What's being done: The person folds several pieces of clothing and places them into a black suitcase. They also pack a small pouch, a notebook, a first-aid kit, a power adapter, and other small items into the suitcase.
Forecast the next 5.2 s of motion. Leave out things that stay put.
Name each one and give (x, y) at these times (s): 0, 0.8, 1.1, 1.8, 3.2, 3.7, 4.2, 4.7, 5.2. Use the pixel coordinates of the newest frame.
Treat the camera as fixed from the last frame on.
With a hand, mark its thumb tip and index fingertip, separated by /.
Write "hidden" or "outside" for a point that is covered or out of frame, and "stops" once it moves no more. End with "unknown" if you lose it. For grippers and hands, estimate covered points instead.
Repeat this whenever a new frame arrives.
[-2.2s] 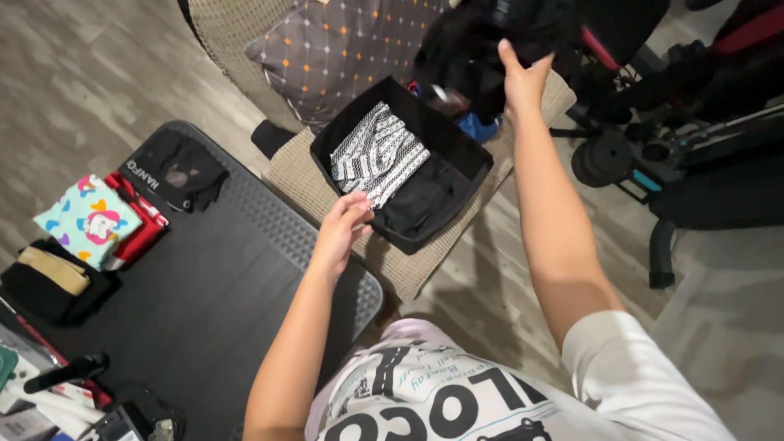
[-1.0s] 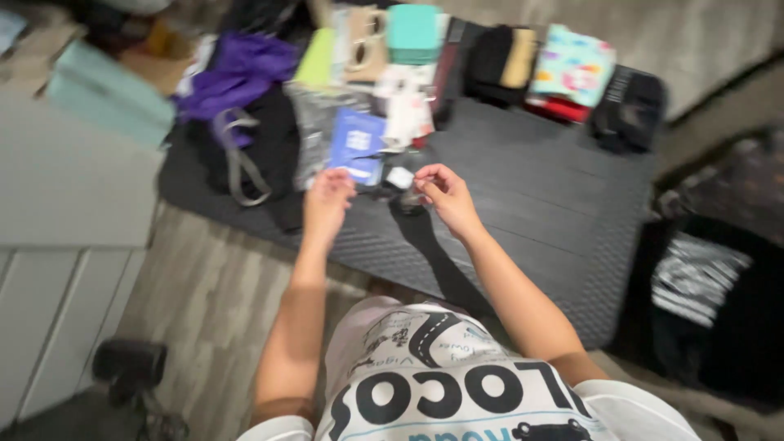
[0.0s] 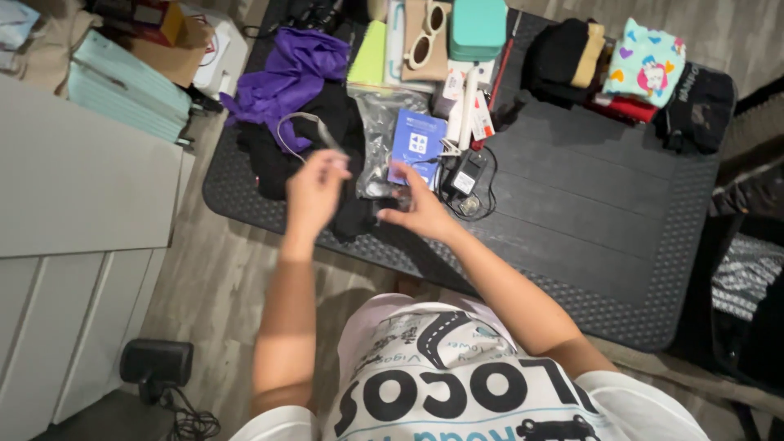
grey elastic band: (306, 135) (543, 180) (534, 180) (451, 193) stops
blue booklet with clear plastic bag: (416, 147) (416, 147) (420, 152) (381, 150) (305, 148) stops
black-and-white patterned garment: (747, 276) (747, 276) (747, 276) (747, 276) (747, 276) (667, 281) (682, 280) (651, 294) (488, 242)
left hand: (338, 162)/(342, 157) (400, 184)/(394, 160) (415, 174)/(390, 148) (366, 158)/(355, 145) (638, 290)/(657, 276) (654, 312)/(660, 302) (642, 303)/(646, 293) (613, 248)/(626, 247) (501, 248)/(468, 202)
right hand: (385, 214)/(390, 172) (517, 204)/(536, 191) (504, 215)/(523, 194) (438, 200)/(440, 178) (711, 347)/(721, 349) (661, 300)/(639, 301) (697, 295)/(691, 289) (744, 365)/(718, 334) (524, 252)/(552, 233)

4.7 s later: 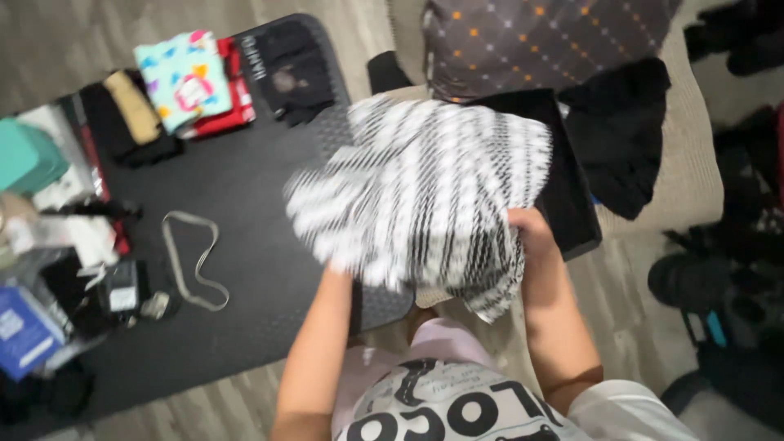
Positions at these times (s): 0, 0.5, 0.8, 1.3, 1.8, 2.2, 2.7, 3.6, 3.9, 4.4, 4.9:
black-and-white patterned garment: (423, 202) (271, 264) (267, 267) (269, 262) (309, 247) stops
cream-framed sunglasses: (27, 150) (27, 150) (27, 150) (27, 150) (27, 150) (29, 201) outside (160, 280) (170, 275) (185, 269) (65, 287)
beige sunglasses pouch: (31, 166) (31, 166) (31, 166) (31, 166) (31, 166) (30, 211) outside (166, 303) (129, 325) (160, 309) (173, 255)
left hand: (342, 199)/(366, 182) (263, 271)/(204, 255) (264, 283)/(214, 246) (242, 274)/(201, 248) (53, 223)/(10, 217) (85, 216)/(62, 224) (10, 258)/outside (209, 298)/(208, 275) (215, 290)/(212, 262) (229, 285)/(220, 254) (110, 311)/(83, 281)
right hand: (506, 216)/(480, 201) (309, 245)/(324, 208) (292, 277)/(302, 228) (251, 244)/(243, 212) (85, 281)/(65, 272) (73, 259)/(59, 250) (104, 258)/(87, 244) (162, 343)/(134, 251) (162, 345)/(140, 251) (175, 317)/(171, 252) (185, 269)/(168, 215)

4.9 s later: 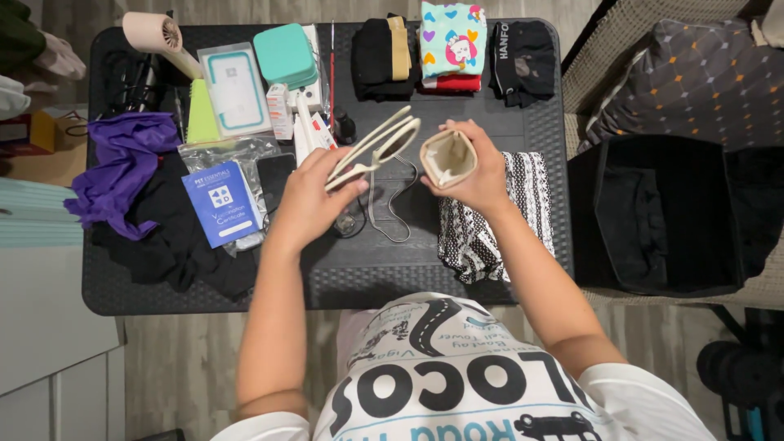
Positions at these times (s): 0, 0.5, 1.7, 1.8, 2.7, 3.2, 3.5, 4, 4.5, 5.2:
cream-framed sunglasses: (374, 149) (407, 173) hidden hidden hidden hidden hidden hidden hidden hidden
beige sunglasses pouch: (448, 159) (435, 165) (392, 206) (396, 195) (412, 85) (310, 61) (299, 58) (270, 5) (388, 47) (548, 204)
teal square zip case: (284, 55) (284, 55) (284, 55) (284, 55) (289, 49) (265, 48) (259, 41) outside (246, 85) (407, 200)
white item in clear plastic wrap: (306, 91) (306, 91) (306, 91) (306, 91) (306, 91) (306, 91) (310, 44) outside (377, 31) (513, 177)
left hand: (363, 190)/(353, 155) (403, 179)/(401, 154) (366, 184)/(358, 171) (353, 188)/(343, 172) (319, 76)/(252, 26) (261, 54)/(249, 44) (254, 47)/(250, 30) (218, 14)/outside (229, 103)/(249, 80) (441, 214)/(431, 178)
right hand: (423, 180)/(451, 124) (403, 184)/(421, 137) (409, 165)/(406, 162) (417, 154)/(415, 154) (443, 79)/(421, 89) (349, 57)/(332, 71) (341, 48)/(328, 62) outside/(333, 8) (447, 22)/(425, 29) (562, 174)/(539, 173)

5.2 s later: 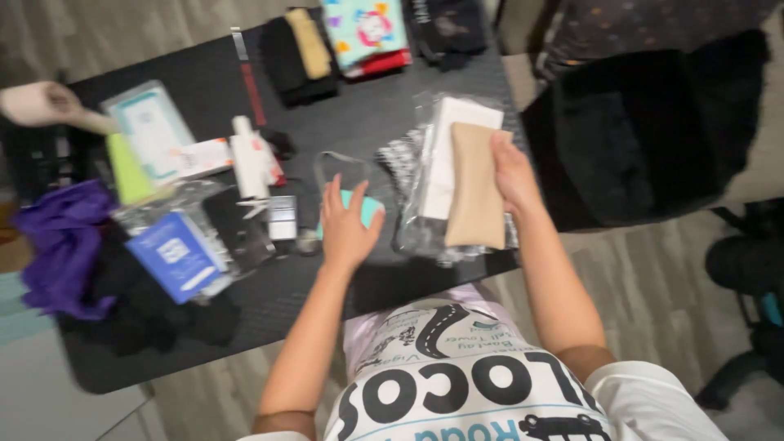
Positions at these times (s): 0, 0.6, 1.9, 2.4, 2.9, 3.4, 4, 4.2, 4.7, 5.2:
beige sunglasses pouch: (475, 186) (615, 196) (578, 174) (589, 165) (582, 104) (590, 110) (570, 114) (558, 118) (568, 103) (564, 112)
teal square zip case: (349, 212) (359, 189) stops
white item in clear plastic wrap: (447, 157) (609, 146) (613, 85) (608, 76) (620, 69) (599, 94) (575, 96) (565, 100) (576, 86) hidden
left hand: (388, 214)/(366, 181) (582, 171)/(571, 167) (574, 95)/(583, 79) (572, 87)/(576, 74) (586, 102)/(597, 64) (587, 109)/(585, 89) (580, 95)/(583, 79) (579, 139)/(599, 125) (582, 126)/(607, 102) (560, 174)/(549, 140)
right hand: (498, 137)/(478, 141) (657, 160)/(636, 159) (613, 169)/(598, 168) (620, 159)/(617, 162) (577, 106)/(564, 115) (577, 190)/(582, 149) (577, 192)/(584, 151) (577, 191)/(584, 151) (573, 185)/(580, 155) (570, 127)/(566, 109)

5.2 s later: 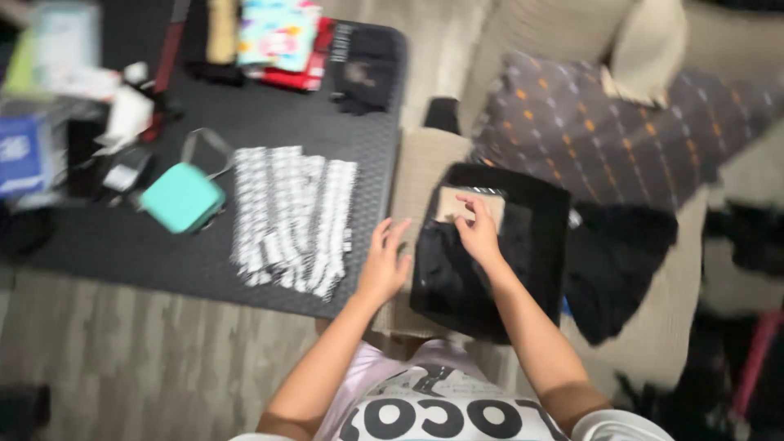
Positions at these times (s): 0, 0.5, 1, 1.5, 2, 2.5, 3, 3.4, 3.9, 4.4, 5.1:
beige sunglasses pouch: (469, 208) (469, 208) (469, 208) (469, 208) (469, 208) (469, 208) (469, 208) (469, 208) (469, 208) (488, 209) (473, 209)
white item in clear plastic wrap: hidden hidden hidden hidden hidden hidden hidden hidden (507, 222) (501, 202) (487, 201)
white and teal phone case package: (66, 43) (66, 43) (66, 43) (66, 43) (101, 56) (114, 23) (165, 120) (350, 238) (504, 309) (494, 270) (474, 258)
left hand: (407, 257)/(406, 221) (194, 269)/(158, 244) (107, 240)/(85, 221) (50, 162)/(48, 151) (89, 82)/(45, 59) (86, 62)/(66, 37) (131, 151)/(130, 121) (299, 251)/(306, 221) (415, 290)/(423, 270) (474, 215)/(467, 222) (461, 202)/(444, 210)
right hand: (458, 218)/(460, 199) (262, 185)/(256, 173) (164, 194)/(163, 187) (124, 166)/(113, 156) (108, 126)/(93, 93) (131, 130)/(117, 97) (180, 175)/(195, 153) (345, 278)/(359, 262) (485, 330)/(489, 330) (481, 278)/(488, 284) (460, 266)/(467, 270)

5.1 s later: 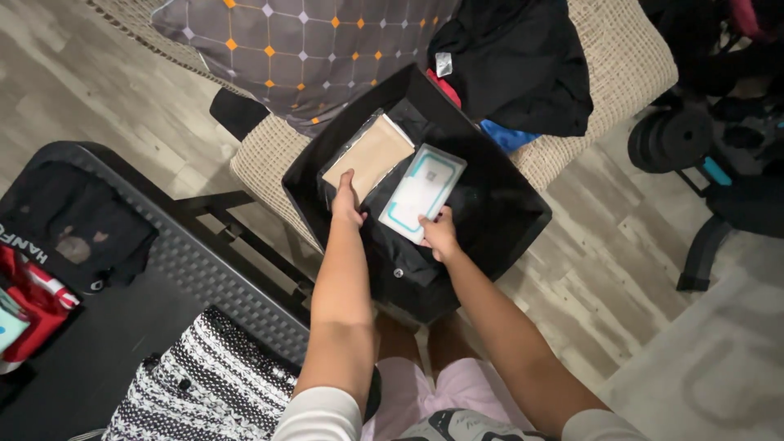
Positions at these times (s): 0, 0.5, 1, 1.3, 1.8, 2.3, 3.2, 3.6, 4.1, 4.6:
beige sunglasses pouch: (369, 157) (373, 150) (364, 163) (356, 173) (356, 168) (333, 213) stops
white item in clear plastic wrap: (364, 147) (369, 144) (356, 160) (344, 164) (338, 167) (254, 346) stops
white and teal phone case package: (423, 194) (422, 193) (419, 197) (380, 196) (374, 191) hidden hidden hidden hidden hidden
left hand: (352, 170)/(353, 186) (349, 159)/(356, 173) (343, 178)/(346, 176) (335, 188)/(337, 181) (334, 182)/(314, 197) (368, 288)/(335, 266) outside outside outside outside
right hand: (420, 217)/(430, 208) (418, 216)/(434, 206) (419, 219)/(426, 211) (363, 208)/(370, 193) (361, 244)/(362, 215) (390, 236)/(386, 225) outside outside outside outside

